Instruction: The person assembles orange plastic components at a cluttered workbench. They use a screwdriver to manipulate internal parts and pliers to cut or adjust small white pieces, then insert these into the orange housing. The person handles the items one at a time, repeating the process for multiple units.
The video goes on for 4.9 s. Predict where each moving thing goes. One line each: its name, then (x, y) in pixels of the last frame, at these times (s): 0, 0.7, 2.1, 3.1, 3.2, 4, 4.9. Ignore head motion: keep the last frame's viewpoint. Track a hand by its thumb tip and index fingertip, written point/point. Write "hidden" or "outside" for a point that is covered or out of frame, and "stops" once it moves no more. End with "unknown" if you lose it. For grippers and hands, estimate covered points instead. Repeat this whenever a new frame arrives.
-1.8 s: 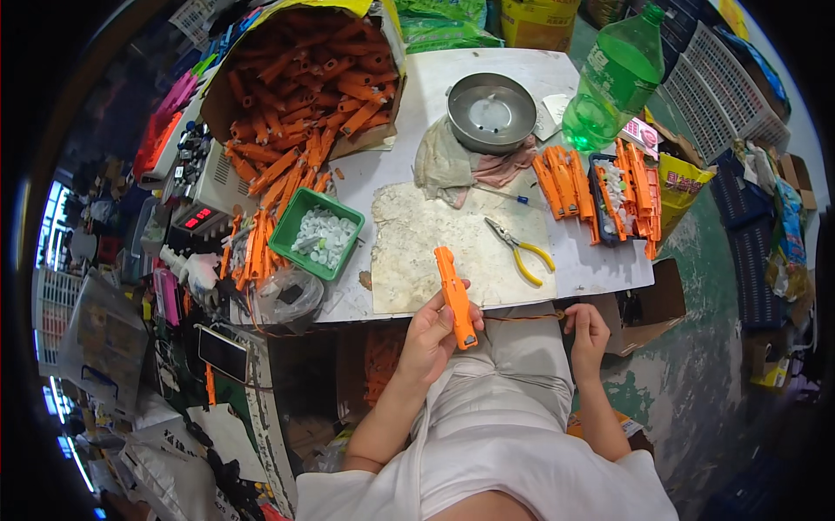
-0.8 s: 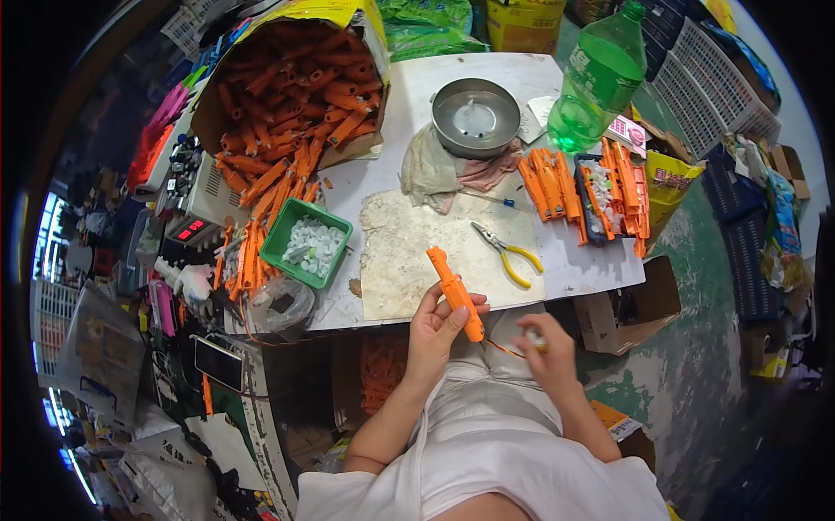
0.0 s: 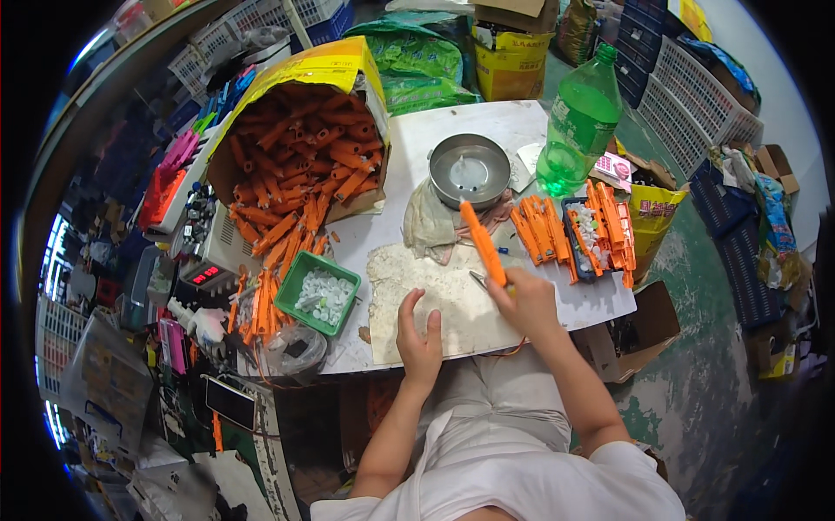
orange plastic housing: (483, 244) (493, 221) (402, 402) hidden hidden hidden hidden
orange plastic housing: hidden hidden hidden hidden hidden (437, 312) (451, 321)
yellow test probe with orange wire: hidden hidden hidden (596, 373) (596, 373) (488, 351) hidden
left hand: (435, 312)/(417, 292) (444, 316)/(441, 302) (414, 407)/(401, 376) (322, 261)/(315, 249) (313, 252)/(306, 243) (426, 313)/(437, 289) (468, 332)/(451, 301)
right hand: (487, 283)/(501, 282) (490, 253)/(509, 261) (443, 408)/(429, 382) (601, 346)/(590, 352) (602, 345)/(590, 351) (458, 360)/(472, 344) (460, 363)/(476, 357)

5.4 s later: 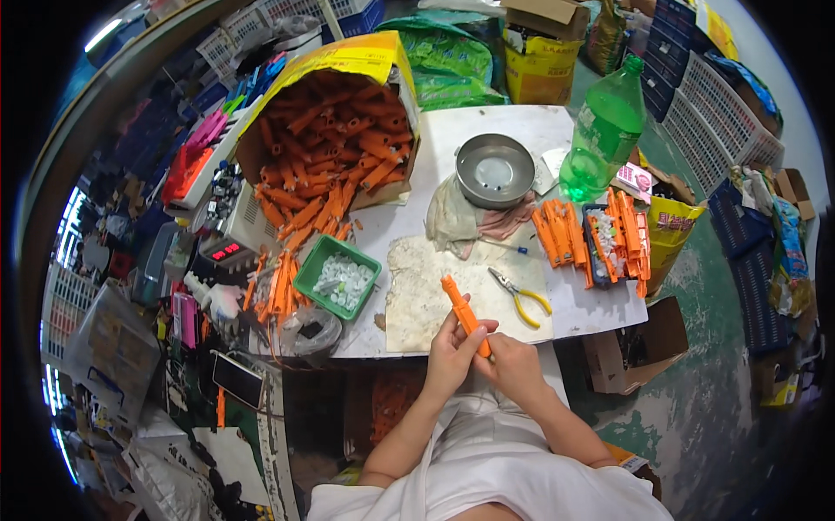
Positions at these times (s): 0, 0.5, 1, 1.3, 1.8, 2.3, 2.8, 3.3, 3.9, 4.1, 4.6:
orange plastic housing: (466, 317) (465, 316) (517, 217) (508, 220) (504, 219) (506, 218) (506, 218) (398, 354) hidden hidden hidden
yellow test probe with orange wire: hidden hidden hidden hidden hidden hidden hidden (462, 365) (504, 369) (521, 370) (504, 339)
left hand: (481, 327)/(468, 298) (480, 325)/(467, 298) (469, 310)/(455, 285) (468, 313)/(462, 293) (468, 314)/(468, 301) (469, 314)/(470, 301) (469, 314)/(471, 302) (403, 353)/(379, 330) (320, 209)/(331, 194) (338, 199)/(347, 194) (431, 285)/(456, 265)
right hand: (472, 355)/(487, 348) (472, 355)/(487, 347) (514, 252)/(529, 260) (511, 252)/(526, 260) (505, 252)/(521, 259) (505, 252)/(520, 258) (505, 250)/(520, 256) (443, 385)/(452, 353) (480, 370)/(496, 360) (497, 368)/(513, 361) (476, 336)/(479, 341)

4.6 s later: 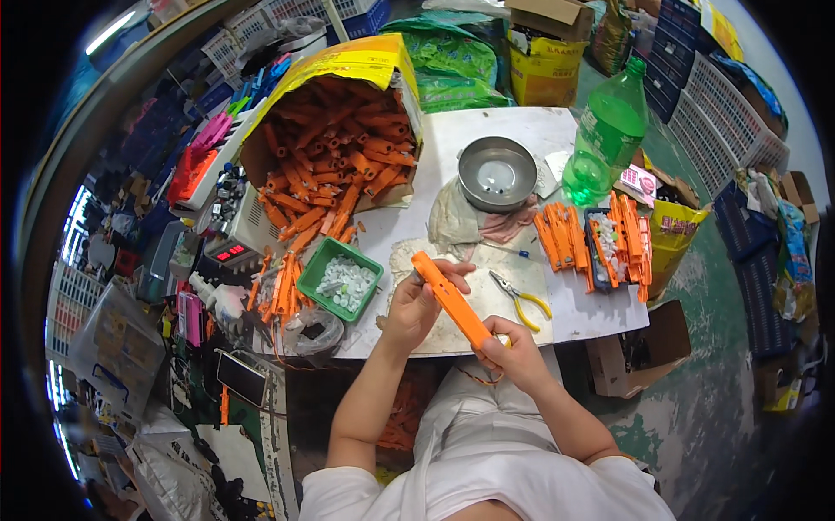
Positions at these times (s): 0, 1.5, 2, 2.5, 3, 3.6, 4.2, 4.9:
orange plastic housing: (455, 307) (384, 259) stops
orange plastic housing: hidden (466, 301) (509, 229) (513, 222) (512, 222) (433, 252) (428, 255) (451, 305)
yellow-handled pliers: (518, 298) (518, 298) (518, 298) (518, 298) (518, 298) (518, 298) (518, 298) (506, 316)
yellow test probe with orange wire: (502, 343) hidden hidden hidden hidden hidden (599, 370) hidden
left hand: (430, 290)/(456, 270) (478, 315)/(466, 288) (461, 311)/(441, 284) (458, 310)/(456, 296) (457, 310)/(459, 298) (436, 252)/(445, 259) (434, 263)/(436, 255) (447, 276)/(465, 283)
right hand: (475, 340)/(478, 344) (474, 342)/(490, 336) (509, 265)/(523, 267) (513, 252)/(530, 256) (512, 252)/(529, 258) (447, 282)/(468, 277) (578, 357)/(585, 348) (504, 325)/(515, 321)

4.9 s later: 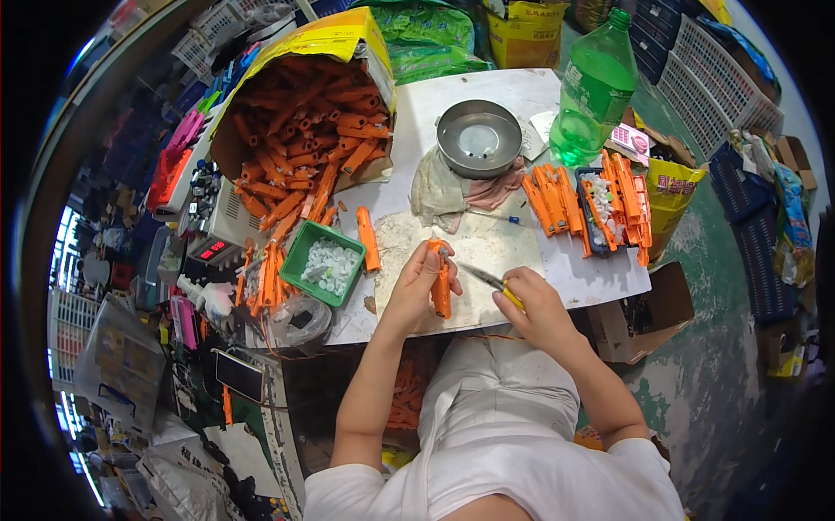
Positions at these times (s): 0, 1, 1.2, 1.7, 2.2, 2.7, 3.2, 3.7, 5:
orange plastic housing: (440, 279) (449, 259) (445, 253) (422, 283) (407, 313) (382, 351) (368, 363) (352, 360) (405, 342)
yellow-handled pliers: (500, 287) (497, 292) (496, 287) (515, 267) (493, 245) (511, 252) stops
left hand: (432, 249)/(453, 255) (455, 259)/(458, 259) (448, 252)/(453, 252) (401, 250)/(425, 255) (376, 285)/(399, 282) (347, 340)/(365, 330) (336, 355)/(352, 343) (343, 340)/(355, 329) (403, 337)/(399, 327)
right hand: (498, 297)/(510, 291) (498, 295)/(508, 320) (495, 295)/(510, 316) (529, 284)/(532, 277) (492, 254)/(501, 247) (324, 302)/(316, 296) (314, 316)/(313, 311) (231, 460)/(214, 453) outside

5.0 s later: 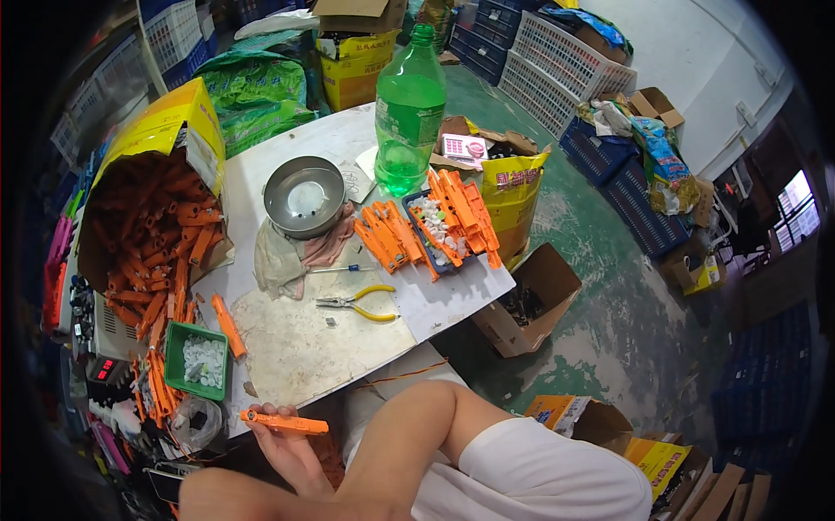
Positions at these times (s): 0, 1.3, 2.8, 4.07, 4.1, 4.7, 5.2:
orange plastic housing: (284, 422) (312, 412) (334, 413) (322, 432) (320, 429) (330, 392) (314, 392)
left hand: (281, 418)/(274, 410) (277, 403)/(293, 386) (295, 397)/(317, 388) (304, 404)/(329, 404) (301, 403)/(325, 399) (325, 394)/(324, 381) (313, 393)/(313, 384)
right hand: outside (316, 356)/(308, 340) (311, 385)/(304, 380) (330, 408)/(318, 397) (327, 405)/(317, 392) (335, 398)/(343, 409) (324, 399)/(327, 400)

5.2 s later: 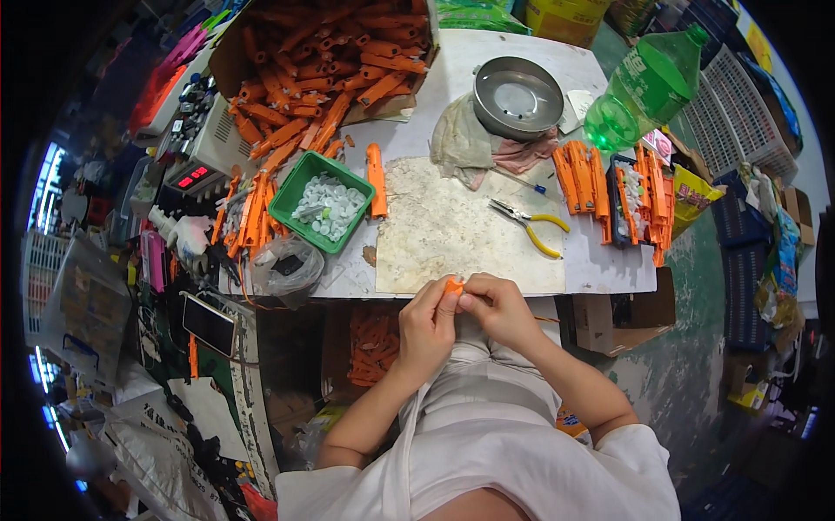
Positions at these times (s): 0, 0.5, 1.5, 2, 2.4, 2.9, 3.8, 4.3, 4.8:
orange plastic housing: (451, 288) (426, 314) (475, 326) (454, 285) (444, 284) (432, 279) (436, 269) (429, 306) (482, 322)
yellow-handled pliers: (528, 223) (528, 223) (525, 219) (521, 306) (493, 314) (499, 295) (482, 295) (534, 238) (539, 240)
left hand: (453, 289)/(454, 279) (413, 288)/(431, 288) (466, 291)/(485, 300) (457, 284)/(465, 282) (453, 284)/(450, 276) (441, 284)/(451, 281) (439, 270)/(444, 271) (394, 268)/(424, 268) (471, 315)/(478, 278)
right hand: (457, 300)/(457, 302) (599, 320)/(587, 323) (529, 233)/(538, 223) (515, 314)/(507, 331) (486, 328)/(491, 327) (492, 313)/(508, 306) (481, 312)/(498, 309) (556, 266)/(560, 254) (559, 308)/(558, 311)

